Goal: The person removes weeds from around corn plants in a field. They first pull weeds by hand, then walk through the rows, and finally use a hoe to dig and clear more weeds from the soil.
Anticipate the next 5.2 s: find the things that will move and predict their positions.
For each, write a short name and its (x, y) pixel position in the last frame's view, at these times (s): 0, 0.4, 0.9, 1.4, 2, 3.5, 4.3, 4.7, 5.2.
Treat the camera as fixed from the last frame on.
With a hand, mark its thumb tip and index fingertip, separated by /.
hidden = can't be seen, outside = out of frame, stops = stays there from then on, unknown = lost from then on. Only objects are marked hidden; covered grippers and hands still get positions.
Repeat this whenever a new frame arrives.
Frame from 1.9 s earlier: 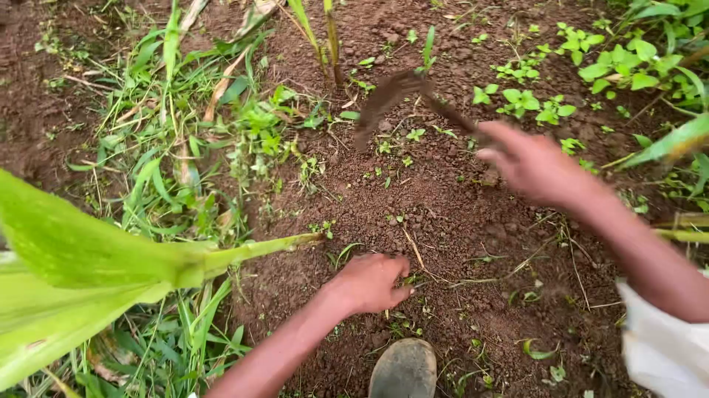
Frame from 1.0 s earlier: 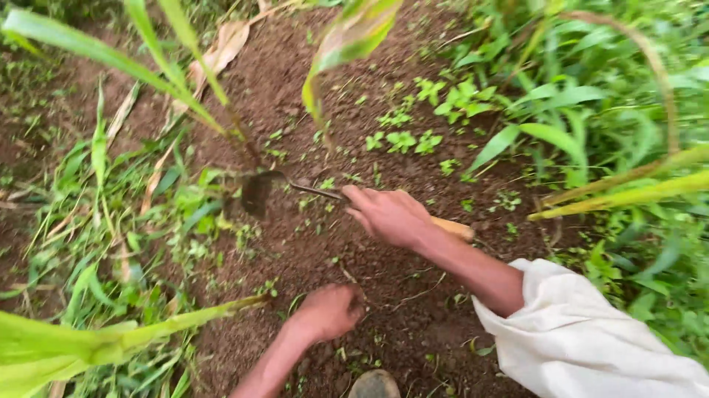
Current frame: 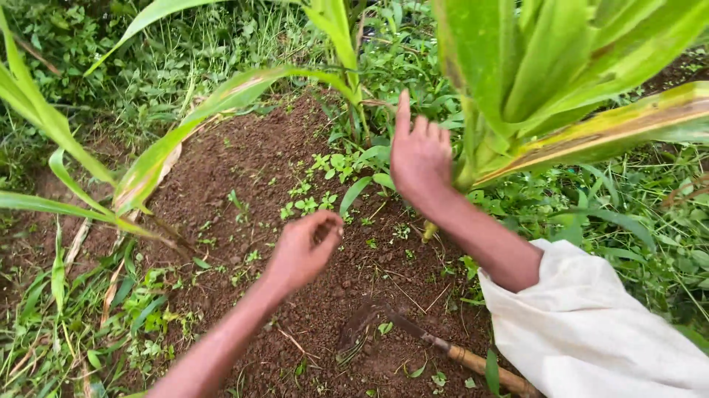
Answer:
yellowed withered corn leaf: (609, 127) (609, 127) (609, 127) (629, 231) (519, 353) (562, 244) (304, 250) (319, 243) (292, 266)
thin dry brown leaf strip: (377, 103) (368, 237) (358, 304) (358, 304) (358, 304) (315, 350) (311, 272) (342, 245) (303, 253)
left hand: (333, 236)/(343, 228) (415, 179)/(420, 166) (432, 205)/(443, 190) (444, 207)/(433, 177) (444, 206)/(436, 179) (337, 290)/(342, 297) (318, 181)/(323, 175) (338, 191)/(342, 178) (331, 215)/(337, 213)
right hand: (408, 140)/(403, 97) (397, 256)/(387, 245) (527, 202)/(507, 170) (500, 209)/(499, 200) (473, 281)/(473, 276) (475, 214)/(449, 190) (331, 194)/(328, 176) (347, 187)/(343, 190) (350, 185)/(344, 185)

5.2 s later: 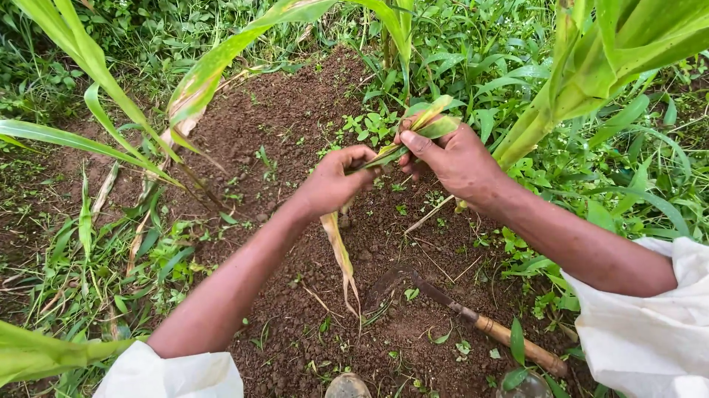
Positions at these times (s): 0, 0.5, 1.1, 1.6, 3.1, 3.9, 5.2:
yellowed withered corn leaf: (332, 221) (358, 205) (384, 195) (427, 235) hidden (196, 244) (196, 244)
thin dry brown leaf strip: (347, 208) (388, 221) (400, 239) (439, 247) hidden hidden hidden
light green corn leaf with brown tip: (249, 36) (249, 36) (249, 36) (249, 36) (249, 36) (420, 113) (388, 149)
left hand: (374, 172)/(380, 171) (371, 139)/(381, 138) (349, 114)/(344, 113) (402, 174)/(390, 170) (273, 163)/(261, 152) (412, 60)/(418, 16) (358, 142)/(365, 103)
right hand: (404, 136)/(394, 137) (400, 192)/(385, 166) (369, 204)/(366, 199) (401, 156)/(389, 155) (395, 74)/(406, 2) (419, 124)/(420, 91) (413, 166)/(400, 154)

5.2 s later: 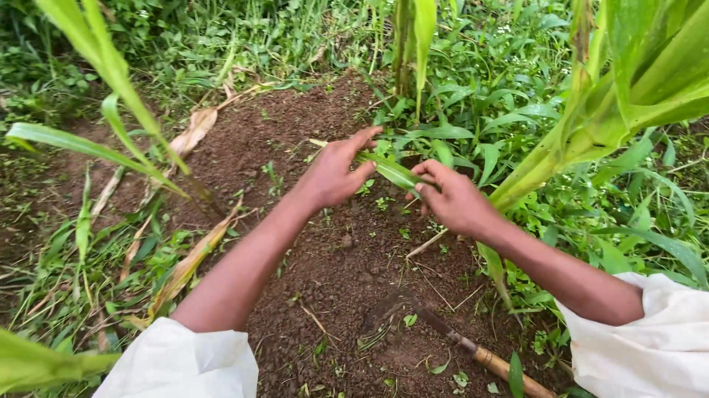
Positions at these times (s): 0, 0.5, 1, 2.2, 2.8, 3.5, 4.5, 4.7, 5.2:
sickle with wooden handle: (454, 337) (454, 337) (454, 337) (454, 337) (454, 337) (454, 337) (454, 337) (461, 341) (438, 354)
light green corn leaf with brown tip: (401, 177) (357, 169) (335, 188) (321, 174) (325, 245) hidden outside stops
left hand: (369, 166)/(378, 129) (347, 157)/(360, 149) (367, 155)/(370, 153) (349, 205)/(337, 170) (277, 276)/(316, 250) unknown
right hand: (422, 192)/(410, 180) (385, 166)/(377, 152) (376, 155)/(378, 137) (374, 200)/(376, 193) (369, 263)/(361, 213) outside (496, 383)/(498, 366) (495, 379)/(500, 357) outside/(463, 388)

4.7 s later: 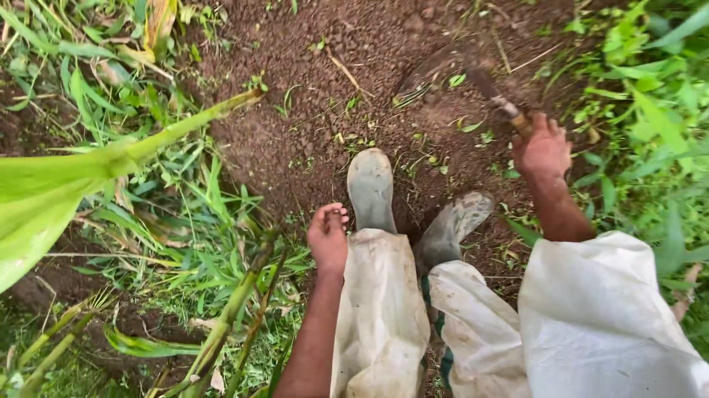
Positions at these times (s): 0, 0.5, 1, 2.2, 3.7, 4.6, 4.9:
sickle with wooden handle: (501, 105) (480, 129) (512, 100) hidden hidden outside outside
left hand: (335, 214)/(340, 205) (324, 220)/(329, 212) (280, 210)/(290, 199) outside/(378, 392) unknown
right hand: (516, 137)/(531, 118) (468, 165)/(486, 150) (508, 160)/(528, 141) outside unknown

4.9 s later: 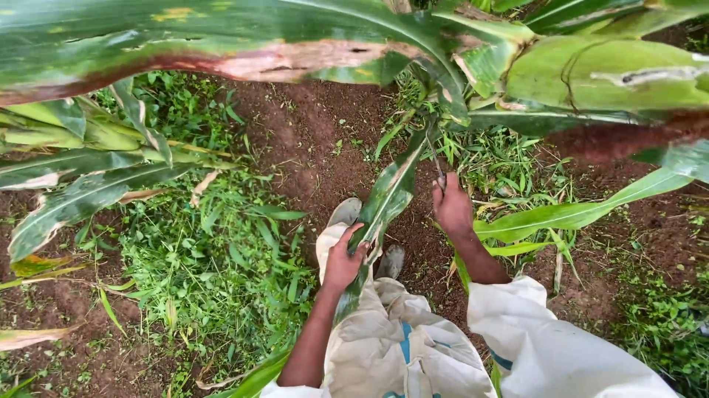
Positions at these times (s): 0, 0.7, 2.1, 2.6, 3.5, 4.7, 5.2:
sickle with wooden handle: (440, 177) (445, 204) (473, 299) (477, 279) (443, 216) (468, 291) (467, 322)
dark green corn leaf with pale blotches: (384, 205) (379, 240) (144, 69) (354, 150) (335, 219) (211, 128) outside
long dark green corn leaf with brown edge: (211, 39) (211, 39) outside (322, 158) (323, 210) (237, 101) outside
left hand: (366, 248)/(363, 226) (364, 271)/(369, 253) (330, 75)/(305, 11) (306, 178)/(304, 160) (309, 235)/(309, 220) (335, 117)/(340, 109) (366, 35)/(357, 21)
right hand: (437, 190)/(440, 193) (444, 217)/(448, 221) (471, 306)/(466, 312) (467, 289)/(463, 293) (428, 222)/(435, 225) (459, 297)/(456, 302) (456, 331)/(453, 333)

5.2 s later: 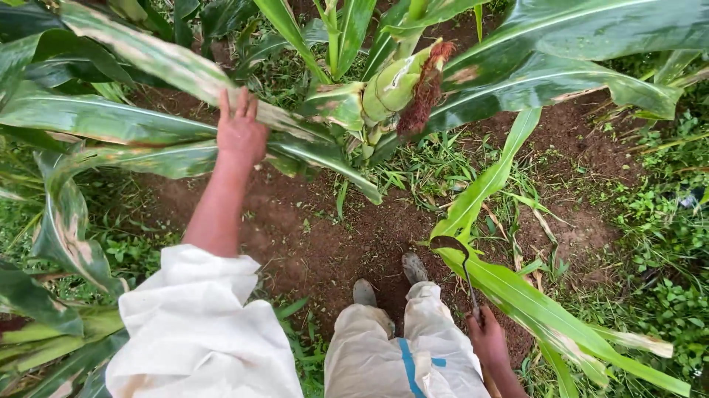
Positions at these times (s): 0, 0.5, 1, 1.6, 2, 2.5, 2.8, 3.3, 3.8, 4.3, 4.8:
sickle with wooden handle: (474, 304) (406, 231) (381, 214) (375, 207) (390, 201) (403, 213) (367, 205) (314, 222) (337, 207) (350, 200) (296, 162)
dark green corn leaf with pale blotches: (166, 160) (229, 302) (280, 339) (309, 368) (318, 397) outside outside outside outside outside outside
long dark green corn leaf with brown edge: (194, 130) (253, 257) (294, 293) (314, 313) (348, 266) (315, 322) (274, 340) outside outside outside outside
pale dry streaked corn leaf: (188, 72) (299, 182) (317, 199) (340, 223) (343, 237) (296, 283) (250, 304) outside outside outside outside
left hand: (267, 141)/(258, 135) (287, 236)/(282, 212) (311, 260)/(306, 242) (331, 272)/(323, 254) (336, 283)/(328, 269) (299, 358)/(288, 349) outside outside outside (121, 343)/(120, 336) (66, 251)/(58, 265)
right hand: (470, 317)/(469, 321) (397, 243)/(404, 243) (378, 225)/(383, 219) (377, 217)/(381, 213) (394, 218)/(397, 206) (408, 222)/(413, 218) (373, 220)/(377, 212) (318, 235)/(319, 239) (341, 220)/(343, 221) (354, 212)/(359, 215) (301, 170)/(305, 170)

